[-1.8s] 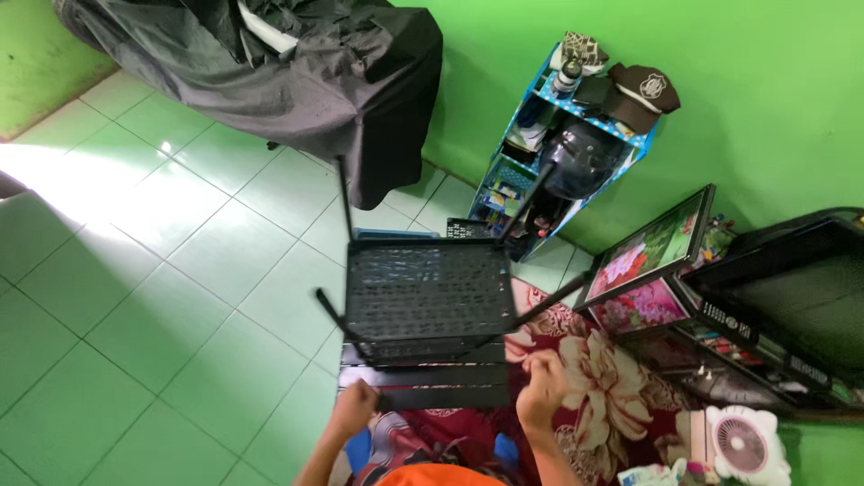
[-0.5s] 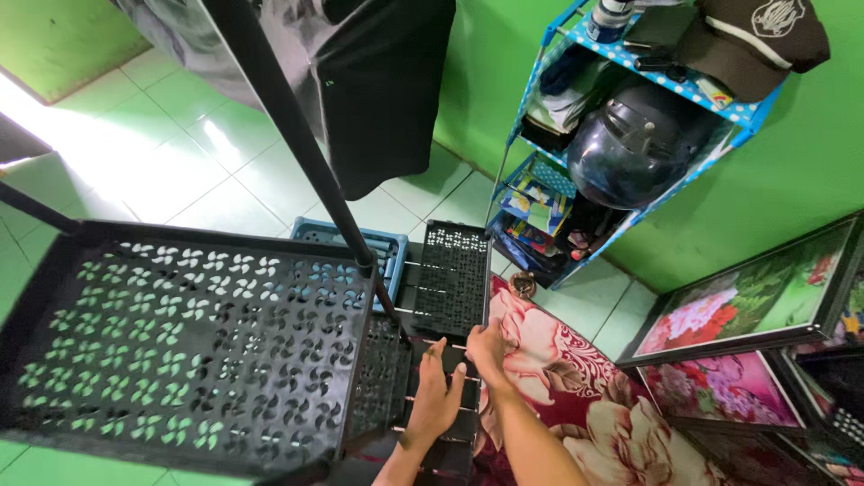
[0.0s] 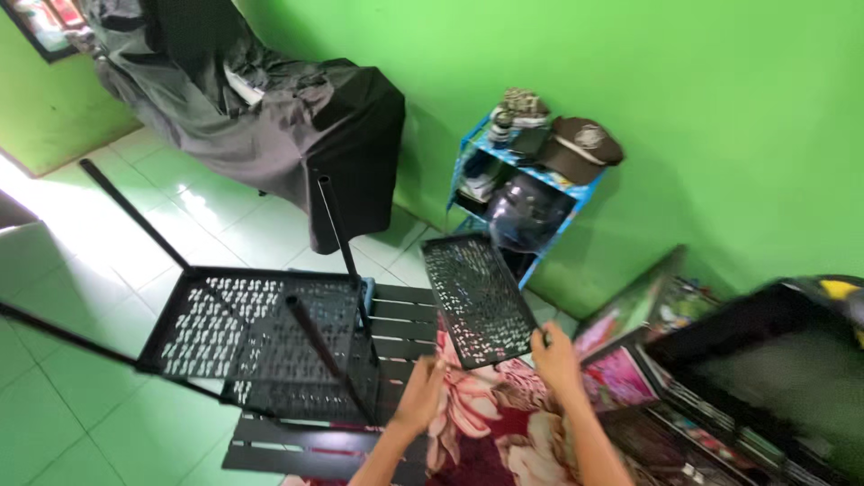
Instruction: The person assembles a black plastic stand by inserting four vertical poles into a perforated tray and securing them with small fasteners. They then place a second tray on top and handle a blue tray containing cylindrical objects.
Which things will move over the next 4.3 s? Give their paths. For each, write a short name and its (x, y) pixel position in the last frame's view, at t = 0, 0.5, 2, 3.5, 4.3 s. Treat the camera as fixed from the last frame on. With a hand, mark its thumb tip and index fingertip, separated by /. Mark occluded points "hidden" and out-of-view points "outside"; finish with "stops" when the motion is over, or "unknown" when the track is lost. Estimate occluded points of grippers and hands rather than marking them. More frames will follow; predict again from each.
black plastic stand with poles: (257, 331) (257, 331) (257, 331) (282, 317) (276, 325)
black perforated tray: (478, 300) (534, 272) (231, 193) (226, 197) (218, 204)
left hand: (439, 361)/(441, 360) (466, 322)/(455, 271) (9, 220)/(16, 186) (330, 285)/(338, 257) (332, 297)/(331, 247)
right hand: (535, 332)/(540, 334) (642, 303)/(638, 320) (378, 239)/(381, 199) (373, 290)/(371, 272) (371, 295)/(377, 273)

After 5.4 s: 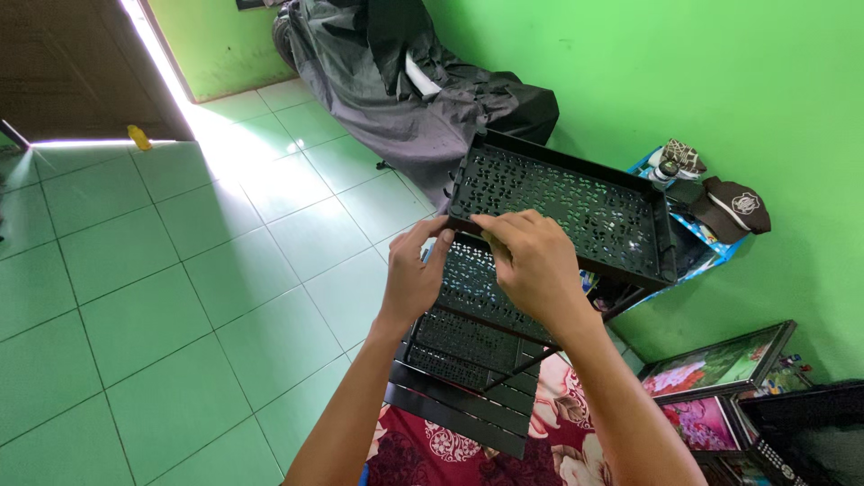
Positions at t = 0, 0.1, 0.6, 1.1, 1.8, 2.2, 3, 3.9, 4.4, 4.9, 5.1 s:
black plastic stand with poles: (479, 290) (477, 286) (527, 312) (527, 312) (532, 314) (497, 327) (497, 327) (464, 321) (456, 318) (481, 325) (492, 320)
black perforated tray: (564, 209) (563, 208) (597, 209) (554, 237) (520, 229) (541, 241) (541, 241) (538, 261) (535, 261) (544, 252) (559, 244)
left hand: (450, 231)/(452, 220) (448, 230)/(450, 218) (528, 233)/(528, 220) (665, 220)/(668, 199) (617, 216)/(642, 198) (594, 187)/(603, 155) (437, 199)/(443, 173) (455, 201)/(467, 196) (447, 204)/(465, 184) (471, 221)/(476, 161) (479, 216)/(486, 153)
right hand: (488, 240)/(475, 217) (483, 238)/(473, 214) (779, 280)/(745, 286) (653, 255)/(653, 238) (594, 235)/(591, 213) (638, 224)/(639, 202) (524, 195)/(519, 159) (492, 186)/(475, 169) (487, 191)/(471, 171) (680, 235)/(687, 206) (678, 252)/(685, 219)

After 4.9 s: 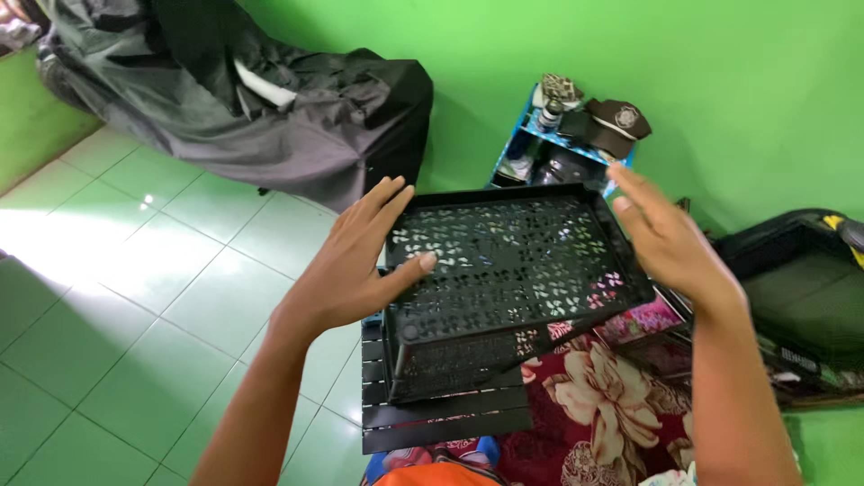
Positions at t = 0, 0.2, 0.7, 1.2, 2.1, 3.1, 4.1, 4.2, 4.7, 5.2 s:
black plastic stand with poles: (473, 354) (483, 345) (509, 327) (549, 323) (424, 289) (494, 320) (531, 315) (528, 316) (523, 309) (516, 272)
black perforated tray: (510, 263) (520, 250) (524, 241) (521, 237) (419, 144) (553, 222) (637, 238) (631, 237) (608, 242) hidden
left hand: (429, 263)/(406, 190) (435, 253)/(412, 178) (426, 226)/(401, 159) (451, 249)/(412, 183) (387, 388)/(366, 372) (446, 383)/(424, 365) (481, 401)/(476, 369) (496, 431)/(476, 385) (485, 392)/(471, 362) (475, 349)/(468, 330)
right hand: (619, 198)/(613, 166) (619, 211)/(612, 176) (647, 194)/(621, 173) (605, 232)/(603, 190) (490, 319)/(487, 311) (521, 342)/(521, 336) (542, 384)/(544, 381) (541, 383)/(543, 379) (525, 373)/(529, 368) (516, 341)/(521, 339)

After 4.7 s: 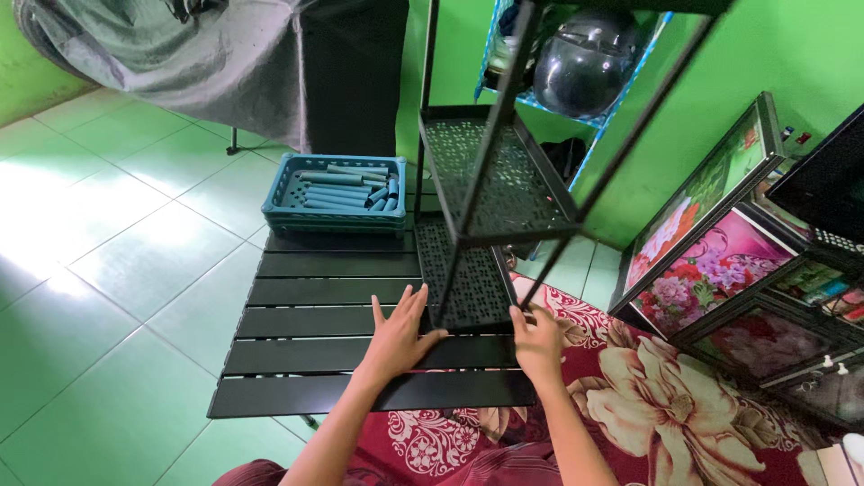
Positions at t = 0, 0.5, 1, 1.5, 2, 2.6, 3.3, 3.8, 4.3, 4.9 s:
black plastic stand with poles: (497, 173) (487, 131) (489, 125) (489, 120) (486, 131) (491, 121) (483, 115) stops
blue tray holding blue tubes: (337, 188) (337, 188) (337, 188) (337, 188) (337, 188) (337, 188) (337, 188) (333, 187) (319, 194) (302, 270)
empty blue perforated tray: (335, 225) (335, 225) (335, 225) (335, 225) (335, 225) (335, 225) (335, 225) (336, 222) (316, 228) (291, 306)
left hand: (444, 335)/(421, 286) (434, 279)/(424, 249) (435, 268)/(425, 239) (434, 264)/(426, 238) (430, 269)/(420, 241) (431, 267)/(422, 238) (352, 237)/(337, 223) (283, 234)/(266, 217) (270, 236)/(259, 225) (272, 308)/(280, 295)
right hand: (514, 308)/(521, 304) (500, 266)/(509, 265) (499, 258)/(507, 255) (500, 256)/(509, 259) (496, 259)/(505, 263) (499, 256)/(508, 256) (499, 251)/(510, 264) (353, 247)/(355, 228) (347, 233)/(339, 216) (299, 329)/(307, 314)

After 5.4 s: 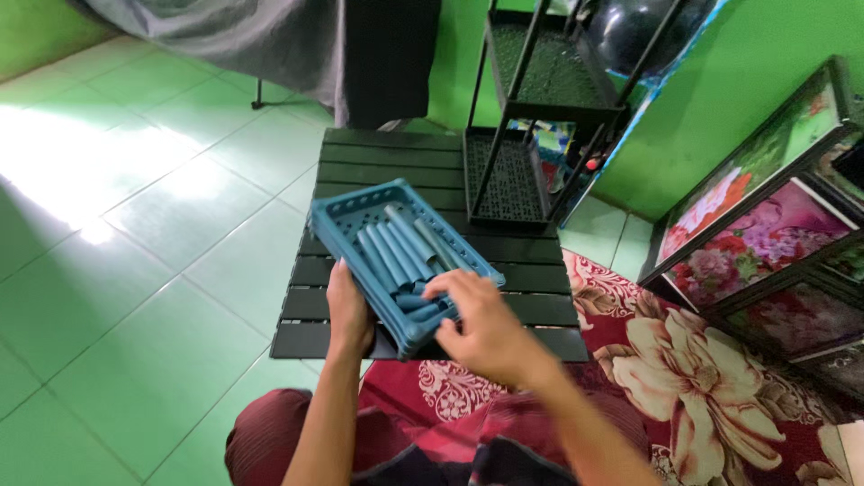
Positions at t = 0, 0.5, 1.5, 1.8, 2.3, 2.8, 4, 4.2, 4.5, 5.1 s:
blue tray holding blue tubes: (405, 259) (409, 229) (381, 218) (376, 216) (383, 223) (390, 214) (375, 251) (377, 248) (377, 244) (381, 240)
empty blue perforated tray: (385, 304) (401, 296) (370, 285) (373, 285) (384, 289) (389, 288) (387, 302) stops
left hand: (344, 256)/(366, 255) (326, 263)/(362, 252) (379, 290)/(377, 278) (370, 285)/(366, 273) (370, 281)/(371, 272) (372, 288)/(368, 273) (296, 274)/(279, 251) (306, 262)/(292, 234) (309, 261)/(299, 227) (322, 274)/(304, 230)
right hand: (444, 326)/(433, 296) (415, 310)/(413, 286) (399, 298)/(370, 260) (410, 286)/(408, 253) (430, 295)/(438, 285) (437, 284)/(442, 273) (459, 273)/(462, 257) stops

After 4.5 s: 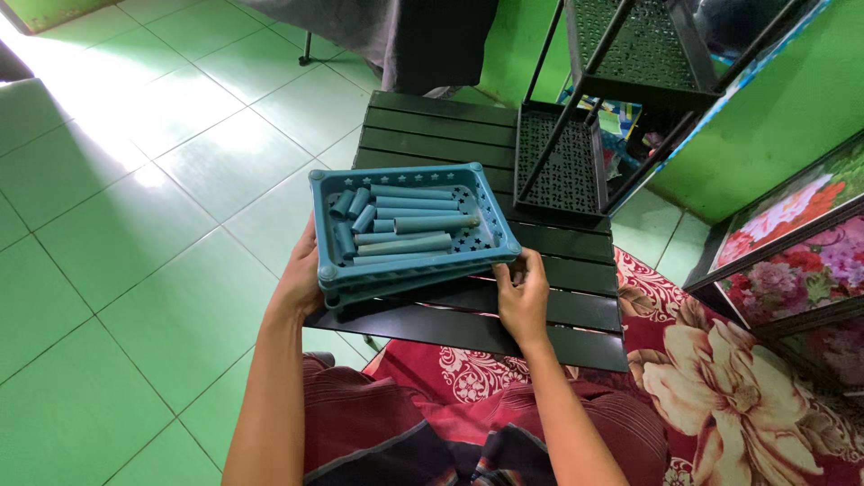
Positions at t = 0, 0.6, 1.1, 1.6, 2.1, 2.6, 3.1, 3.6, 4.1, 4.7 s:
blue tray holding blue tubes: (412, 220) (416, 216) (416, 216) (419, 233) (421, 235) (430, 229) (413, 144) (436, 174) (465, 223) (409, 152)
empty blue perforated tray: (416, 281) (416, 281) (416, 282) (415, 300) (415, 298) (418, 298) (409, 264) (397, 249) (383, 272) (422, 274)
left hand: (339, 232)/(332, 195) (352, 247)/(337, 198) (354, 252)/(344, 210) (353, 254)/(345, 207) (352, 251)/(350, 211) (352, 255)/(353, 226) (343, 254)/(332, 224) (344, 218)/(335, 207) (341, 226)/(335, 212) (338, 199)/(346, 186)
right hand: (496, 259)/(508, 251) (501, 262)/(507, 248) (502, 269)/(499, 254) (515, 198)/(503, 233) (481, 179)/(511, 209) (510, 164)/(517, 208) (517, 142)/(491, 170) (553, 158)/(523, 182) (583, 202)/(554, 228) (526, 162)/(491, 183)

